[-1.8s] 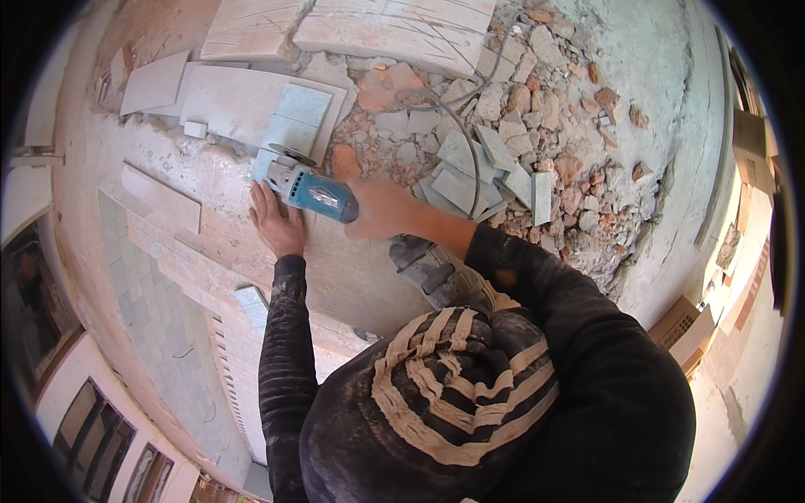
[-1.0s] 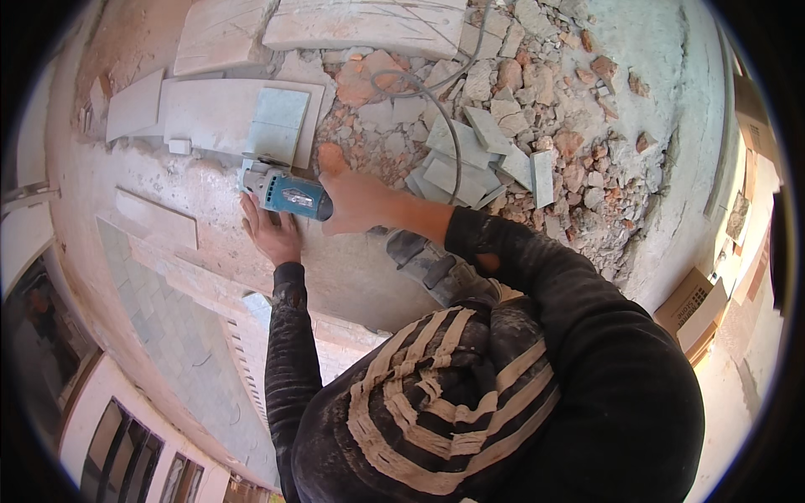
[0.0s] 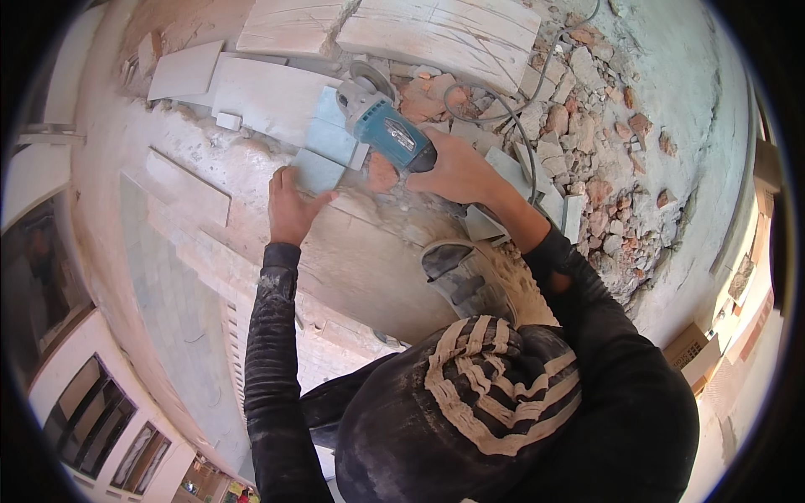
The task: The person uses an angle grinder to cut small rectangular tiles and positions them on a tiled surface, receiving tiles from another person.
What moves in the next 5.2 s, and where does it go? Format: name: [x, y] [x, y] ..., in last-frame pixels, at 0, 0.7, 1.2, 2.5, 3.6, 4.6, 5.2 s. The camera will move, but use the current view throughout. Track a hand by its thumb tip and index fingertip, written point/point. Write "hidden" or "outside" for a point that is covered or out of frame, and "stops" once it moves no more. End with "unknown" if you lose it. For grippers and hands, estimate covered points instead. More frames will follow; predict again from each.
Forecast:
teal angle grinder: [391, 133] [292, 148] [258, 161] [266, 168] [290, 175] [398, 90] [400, 86]
small pale blue tile: [317, 172] [275, 165] hidden hidden hidden [278, 157] [303, 217]
left hand: [330, 192]/[298, 169] [290, 179]/[260, 166] [288, 184]/[274, 170] [293, 186]/[280, 171] [288, 186]/[275, 168] [294, 169]/[247, 153] [318, 233]/[278, 223]
right hand: [413, 178]/[419, 145] [319, 185]/[334, 152] [284, 191]/[293, 165] [292, 198]/[301, 172] [317, 211]/[330, 177] [412, 139]/[428, 114] [419, 129]/[423, 115]

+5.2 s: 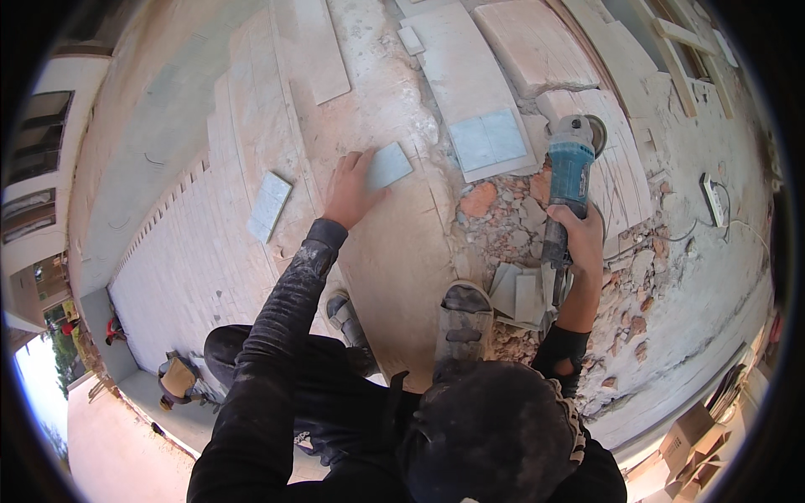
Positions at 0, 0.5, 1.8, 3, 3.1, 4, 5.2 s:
teal angle grinder: [570, 174] [577, 175] [589, 181] [563, 169] [561, 167] [489, 117] [488, 156]
small pale blue tile: [389, 165] [363, 184] [368, 189] stops
small pale blue tile: [472, 145] [472, 145] [392, 126] [404, 110] [405, 109] [408, 103] [421, 155]
small pale blue tile: [503, 136] [503, 136] [420, 125] [440, 102] [442, 99] [442, 93] hidden
left hand: [391, 189]/[368, 149] [391, 188]/[347, 178] [414, 112]/[370, 85] [409, 137]/[395, 98] [403, 141]/[393, 105] [402, 132]/[401, 94] [419, 183]/[411, 148]
right hand: [555, 209]/[559, 202] [562, 207]/[567, 202] [571, 218]/[577, 214] [548, 210]/[557, 193] [546, 208]/[555, 191] [481, 162]/[498, 150] [480, 203]/[502, 188]

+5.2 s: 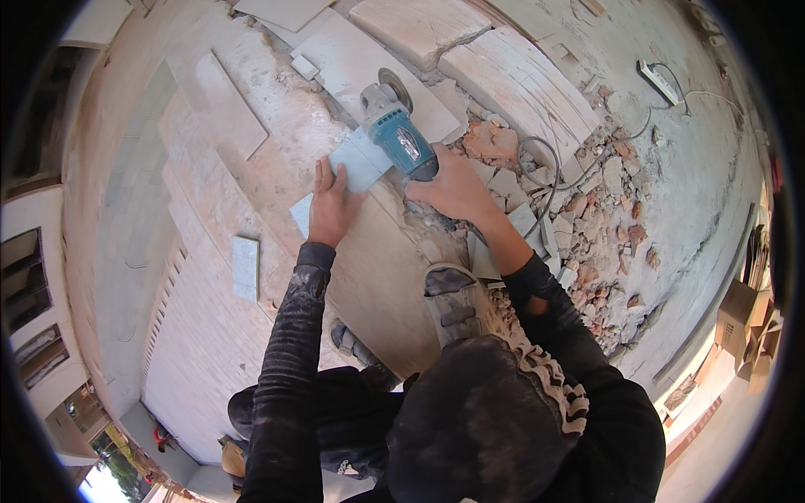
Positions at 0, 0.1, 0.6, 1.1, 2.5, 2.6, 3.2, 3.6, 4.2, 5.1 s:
teal angle grinder: [402, 141] [379, 153] [357, 161] [371, 166] [339, 166] [338, 165] [338, 165] [340, 166] [341, 171] [348, 176]
left hand: [360, 194]/[339, 165] [357, 193]/[338, 166] [359, 190]/[353, 173] [365, 194]/[354, 174] [348, 201]/[348, 188] stops
right hand: [411, 187]/[431, 164] [394, 198]/[415, 171] [378, 198]/[396, 176] [384, 213]/[403, 179] [352, 207]/[370, 177] [352, 206]/[371, 176] [352, 206]/[371, 175] [354, 207]/[371, 178] [355, 211]/[374, 182] [362, 217]/[379, 187]

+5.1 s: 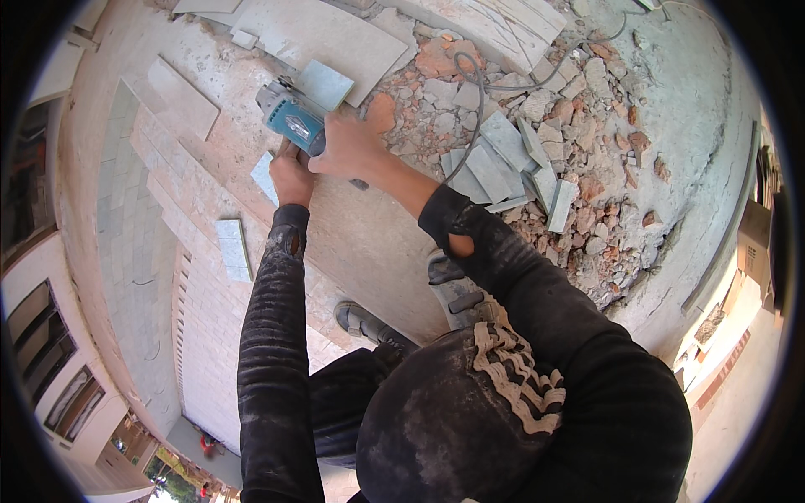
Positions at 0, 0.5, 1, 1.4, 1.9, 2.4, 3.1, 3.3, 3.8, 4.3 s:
teal angle grinder: [297, 124] [301, 129] [308, 135] [317, 139] [326, 146] [332, 151] [322, 144] [317, 140] [300, 127] [287, 117]
right hand: [319, 162]/[334, 129] [326, 169]/[342, 139] [333, 176]/[350, 144] [341, 180]/[355, 149] [348, 187]/[363, 151] [360, 194]/[375, 162] [350, 183]/[364, 154] [344, 180]/[357, 149] [325, 165]/[340, 140] [310, 158]/[328, 128]

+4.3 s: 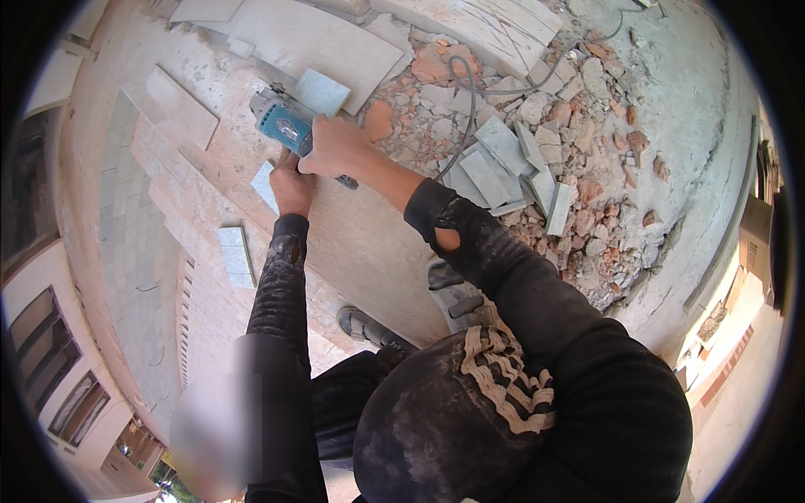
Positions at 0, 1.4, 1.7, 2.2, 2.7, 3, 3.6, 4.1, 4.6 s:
teal angle grinder: [286, 126] [292, 130] [295, 132] [299, 135] [303, 138] [307, 140] [311, 143] [316, 148] [318, 148]
right hand: [309, 166]/[326, 136] [315, 168]/[331, 141] [318, 171]/[333, 142] [323, 173]/[339, 143] [329, 175]/[343, 146] [329, 176]/[344, 143] [335, 183]/[351, 149] [341, 186]/[357, 154] [343, 188]/[358, 156]

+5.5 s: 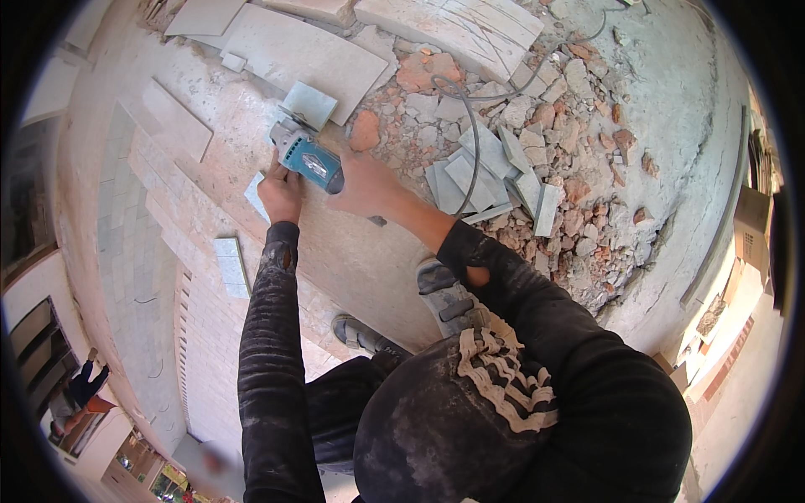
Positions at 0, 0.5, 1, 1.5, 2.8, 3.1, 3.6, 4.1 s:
teal angle grinder: [312, 161] [314, 163] [313, 164] [306, 159] [273, 114] [350, 65] [401, 72] [381, 82]
small pale blue tile: [277, 118] [275, 125] [276, 126] [277, 117] hidden [297, 133] [275, 169] [270, 196]
left hand: [294, 168]/[292, 158] [293, 167]/[291, 159] [293, 169]/[291, 160] [293, 170]/[291, 161] [298, 164]/[287, 153] [313, 148]/[287, 110] [285, 188]/[277, 150] [285, 218]/[256, 167]
right hand: [336, 198]/[350, 168] [338, 201]/[351, 169] [337, 204]/[352, 171] [329, 198]/[345, 169] [292, 152]/[313, 129] [359, 109]/[381, 85] [411, 117]/[419, 95] [397, 131]/[402, 107]

